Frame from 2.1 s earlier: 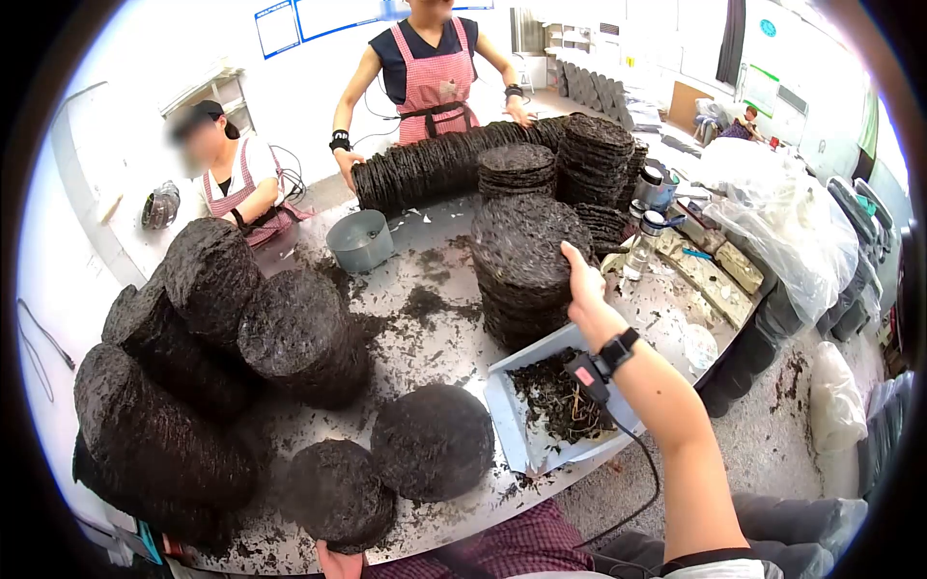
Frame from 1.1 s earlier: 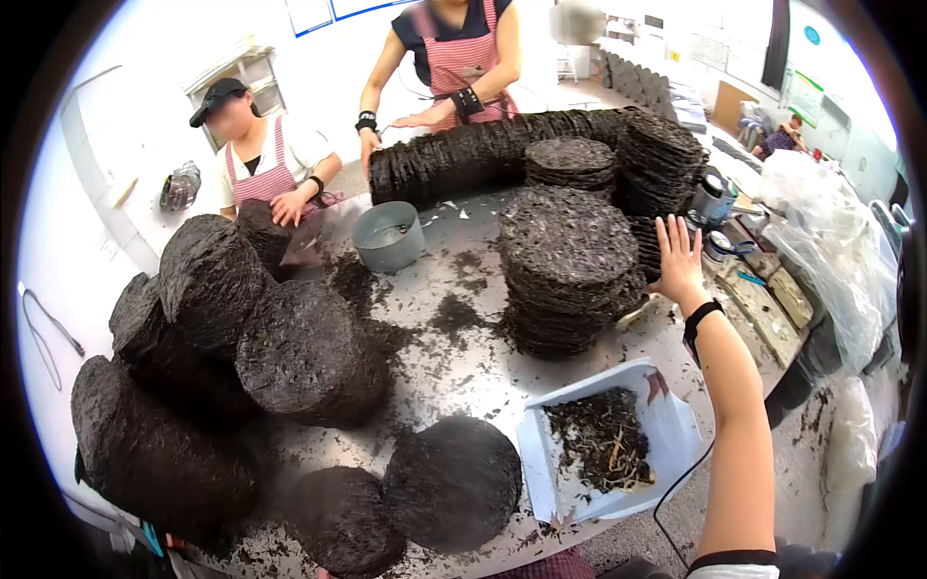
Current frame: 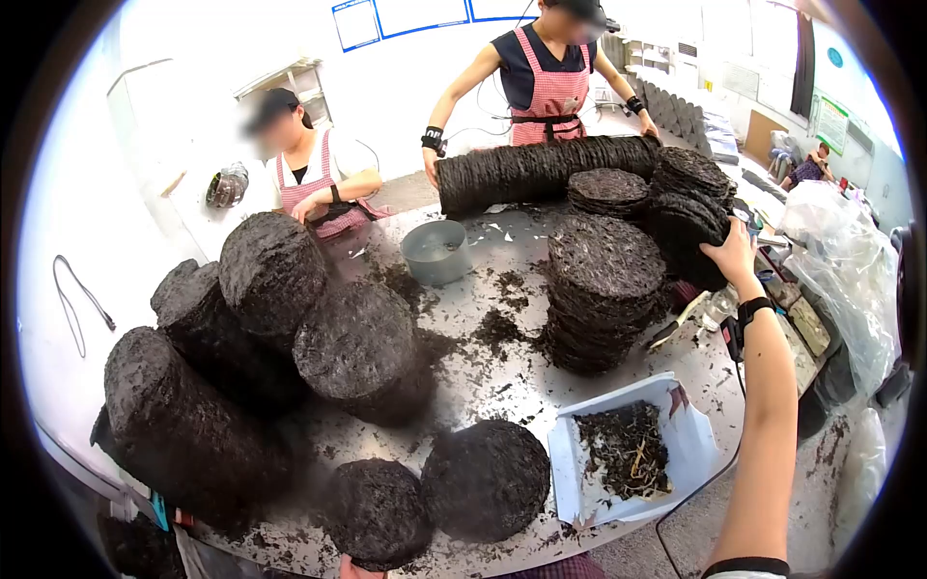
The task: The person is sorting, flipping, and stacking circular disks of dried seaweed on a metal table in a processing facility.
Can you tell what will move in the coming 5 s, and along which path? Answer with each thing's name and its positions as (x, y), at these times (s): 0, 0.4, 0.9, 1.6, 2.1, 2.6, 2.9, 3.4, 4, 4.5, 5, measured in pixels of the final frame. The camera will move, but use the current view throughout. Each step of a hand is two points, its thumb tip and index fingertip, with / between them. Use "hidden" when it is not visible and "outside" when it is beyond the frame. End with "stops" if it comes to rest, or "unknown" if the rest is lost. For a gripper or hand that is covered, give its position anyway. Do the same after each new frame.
small stack of seaweed disks: (687, 236) (718, 154) (611, 226) (625, 205) (624, 211) stops
handful of seaweed disks: (375, 512) (375, 511) (380, 509) (379, 511) (380, 511) (377, 513) (366, 519) (324, 534) (346, 535) (332, 538) (328, 543)
dried seaweed disk: hidden hidden hidden hidden hidden hidden (365, 514) (328, 528) (342, 531) (438, 487) (429, 502)
left hand: (344, 547)/(361, 538) (345, 548)/(365, 535) (345, 547)/(359, 534) (343, 548)/(358, 535) (346, 548)/(361, 534) (354, 550)/(365, 536) (354, 563)/(361, 544) outside/(339, 562) outside/(358, 563) outside/(328, 564) outside/(345, 565)
right hand: (706, 246)/(732, 215) (742, 176)/(745, 182) (661, 225)/(704, 231) (612, 253)/(627, 193) (629, 258)/(632, 203) (526, 485)/(516, 448) (454, 563)/(442, 532) (395, 573)/(375, 549) outside/(366, 559) (489, 525)/(503, 485) outside/(352, 565)

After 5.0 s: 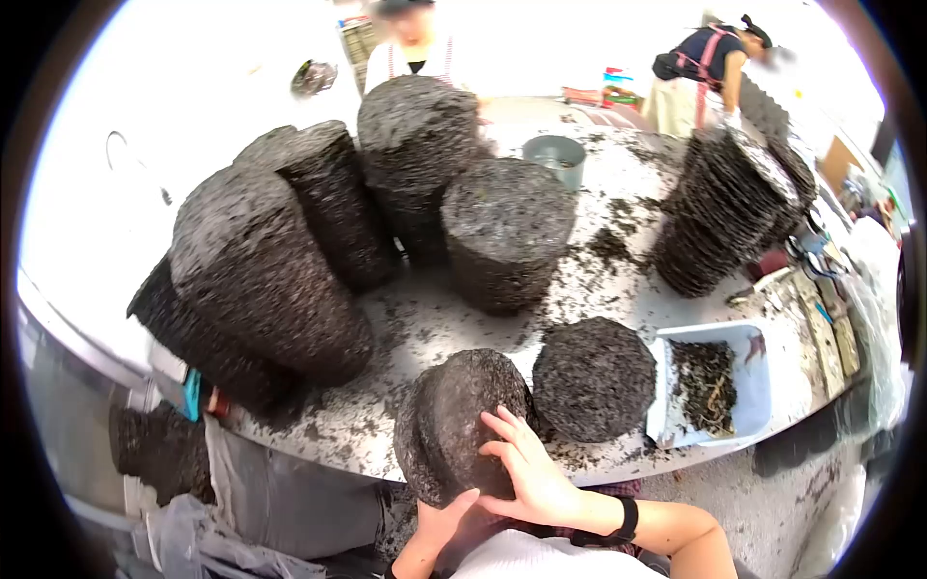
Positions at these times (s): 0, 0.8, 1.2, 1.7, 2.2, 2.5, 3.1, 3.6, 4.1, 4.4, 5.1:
handful of seaweed disks: (442, 430) (471, 440) (456, 440) (431, 431) (450, 438) (451, 437) (452, 422) (420, 426) (424, 414) (467, 415) hidden
pile of dark seaweed disks: (594, 379) (594, 379) (594, 379) (594, 379) (594, 379) (594, 379) (594, 379) (594, 379) (594, 379) (594, 379) (618, 366)
dried seaweed disk: hidden (506, 451) (489, 436) (599, 364) (601, 365) (601, 365) (601, 365) (601, 365) hidden hidden hidden
dried seaweed disk: hidden hidden hidden (446, 426) (479, 428) (473, 431) (470, 416) (457, 403) (629, 361) (635, 363) hidden
left hand: (477, 491)/(454, 458) (452, 466)/(438, 445) (485, 490)/(470, 460) (433, 487)/(416, 458) (484, 497)/(475, 476) (472, 494)/(468, 476) (483, 490)/(468, 459) (477, 489)/(463, 458) (425, 476)/(409, 448) (444, 481)/(437, 438) (613, 439)/(594, 367)
right hand: (485, 498)/(487, 453) (643, 418)/(674, 383) (500, 499)/(506, 448) (653, 405)/(682, 374) (494, 452)/(491, 446) (499, 449)/(496, 450) (531, 500)/(537, 441) (501, 484)/(484, 456) (681, 406)/(702, 366) (554, 476)/(533, 442) (695, 398)/(708, 370)

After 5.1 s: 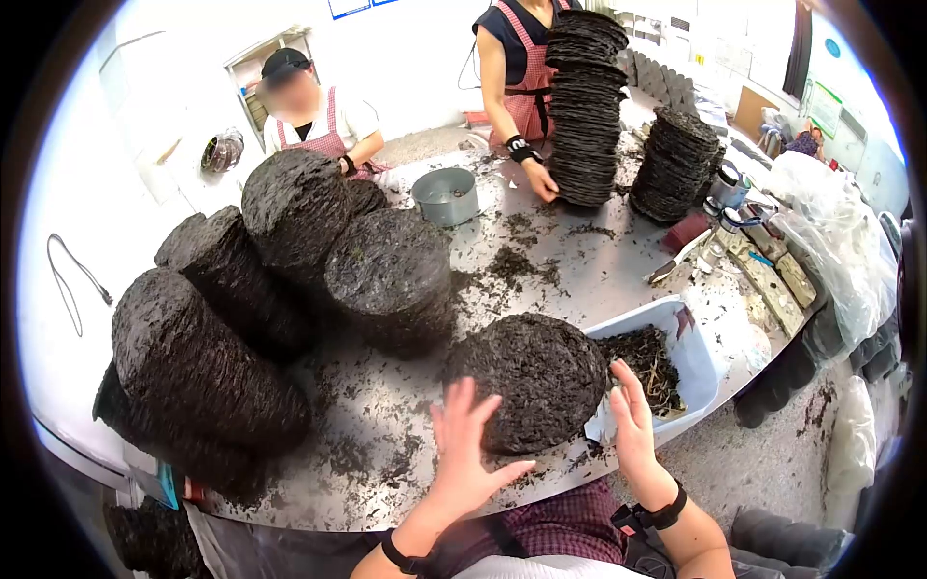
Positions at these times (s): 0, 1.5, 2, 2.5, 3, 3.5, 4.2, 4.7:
pile of dark seaweed disks: (527, 382) (549, 246) stops
thick stack of seaweed disks: (387, 265) (394, 275) (450, 293) (407, 453) (395, 451) (395, 457) (404, 446) (407, 446)
dried seaweed disk: hidden hidden hidden hidden hidden (440, 426) (506, 390) (506, 390)
left hand: (523, 457)/(481, 395) (375, 353)/(361, 338) (397, 357)/(382, 342) (375, 499)/(392, 487) (410, 501)/(373, 473) (430, 493)/(404, 463) (399, 486)/(390, 468) (406, 487)/(393, 467)
right hand: (609, 396)/(619, 365) (419, 333)/(414, 291) (471, 381)/(489, 342) (458, 497)/(452, 461) (444, 514)/(439, 458) (487, 473)/(476, 443) (445, 303)/(447, 299) (421, 268)/(425, 265)

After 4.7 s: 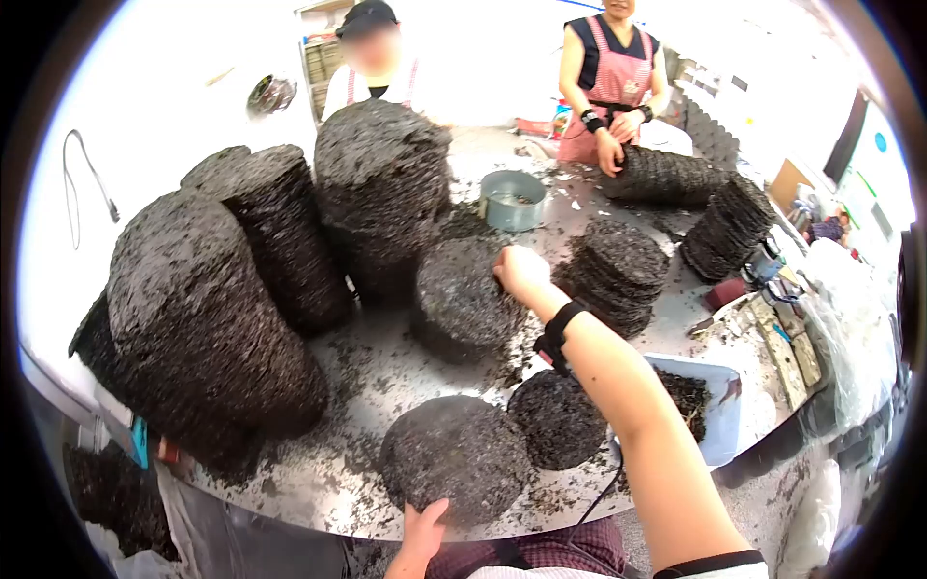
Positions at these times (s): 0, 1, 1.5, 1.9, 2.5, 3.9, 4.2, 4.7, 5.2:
thick stack of seaweed disks: (453, 460) (449, 452) (438, 471) (424, 468) (422, 469) (443, 469) (447, 467) (447, 469) (416, 473)
dried seaweed disk: hidden hidden hidden hidden (485, 457) (473, 467) (471, 467) (470, 468) (439, 469)
left hand: (443, 503)/(426, 478) (458, 507)/(440, 478) (491, 540)/(442, 494) (434, 521)/(409, 495) (433, 513)/(422, 491) (432, 513)/(421, 495) (427, 512)/(423, 500) (425, 513)/(420, 497) (393, 516)/(394, 499)
right hand: (498, 271)/(502, 269) (612, 473)/(618, 437) (529, 533)/(511, 503) (602, 447)/(614, 425) (526, 520)/(523, 489) (604, 421)/(601, 420) (670, 437)/(669, 437) (674, 436)/(674, 425) (581, 503)/(579, 486)

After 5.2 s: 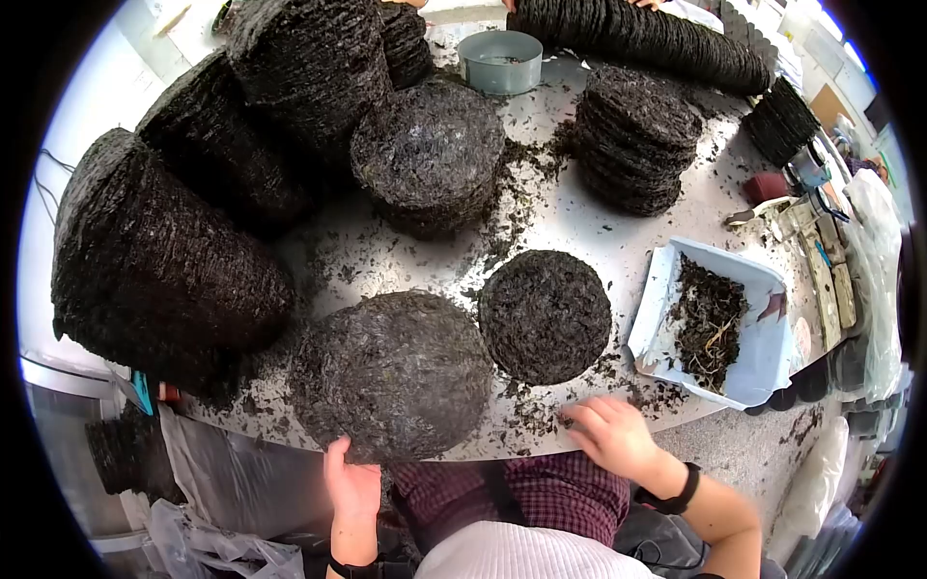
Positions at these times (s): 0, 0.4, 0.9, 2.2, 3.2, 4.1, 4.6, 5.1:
thick stack of seaweed disks: (385, 378) (365, 391) (382, 380) (398, 373) stops
dried seaweed disk: (407, 373) (409, 355) (550, 315) hidden hidden hidden hidden hidden
left hand: (342, 437)/(348, 415) (348, 436)/(349, 414) (348, 437)/(351, 417) (392, 510)/(389, 502) (379, 453)/(388, 454) (427, 502)/(420, 495) (541, 491)/(539, 479) (550, 484)/(553, 467)
right hand: (574, 432)/(573, 410) (511, 397)/(495, 362) (594, 401)/(604, 376) (571, 426)/(567, 417) (561, 410)/(566, 405) (503, 440)/(498, 434) (451, 550)/(426, 529) (483, 518)/(463, 496)

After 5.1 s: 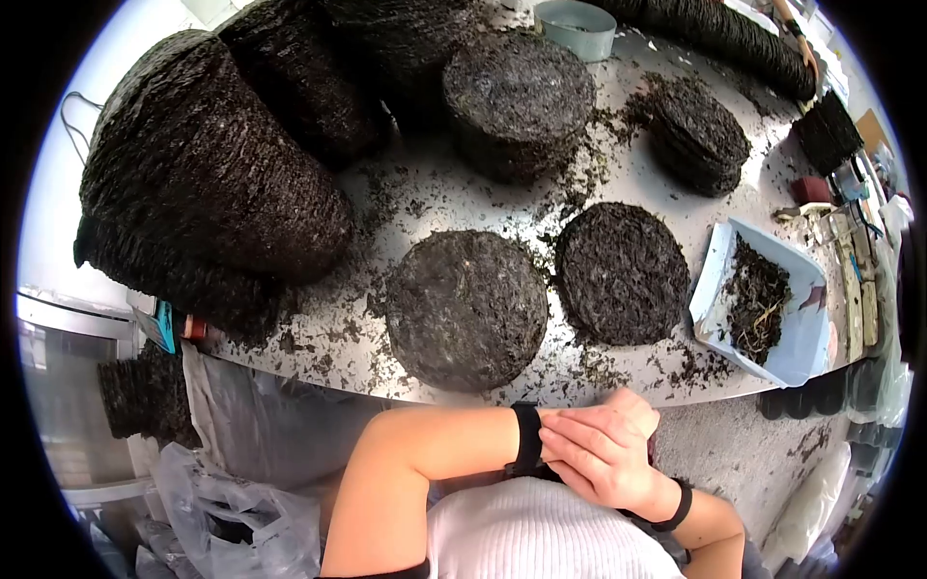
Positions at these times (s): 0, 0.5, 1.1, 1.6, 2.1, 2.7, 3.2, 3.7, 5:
dried seaweed disk: hidden hidden hidden hidden hidden (465, 309) (462, 311) (631, 255) (616, 256)
left hand: (603, 442)/(608, 425) (620, 449)/(629, 426) (635, 492)/(653, 474) (655, 507)/(696, 489) (374, 535)/outside (432, 331)/(385, 292) (413, 332)/(374, 296) (428, 347)/(376, 304) (418, 347)/(388, 309)
right hand: (557, 465)/(546, 436) (543, 461)/(538, 435) (583, 375)/(595, 368) (560, 381)/(576, 368) (534, 384)/(542, 369) (538, 376)/(556, 312) (493, 413)/(486, 343) (658, 314)/(689, 285) (519, 400)/(503, 346)

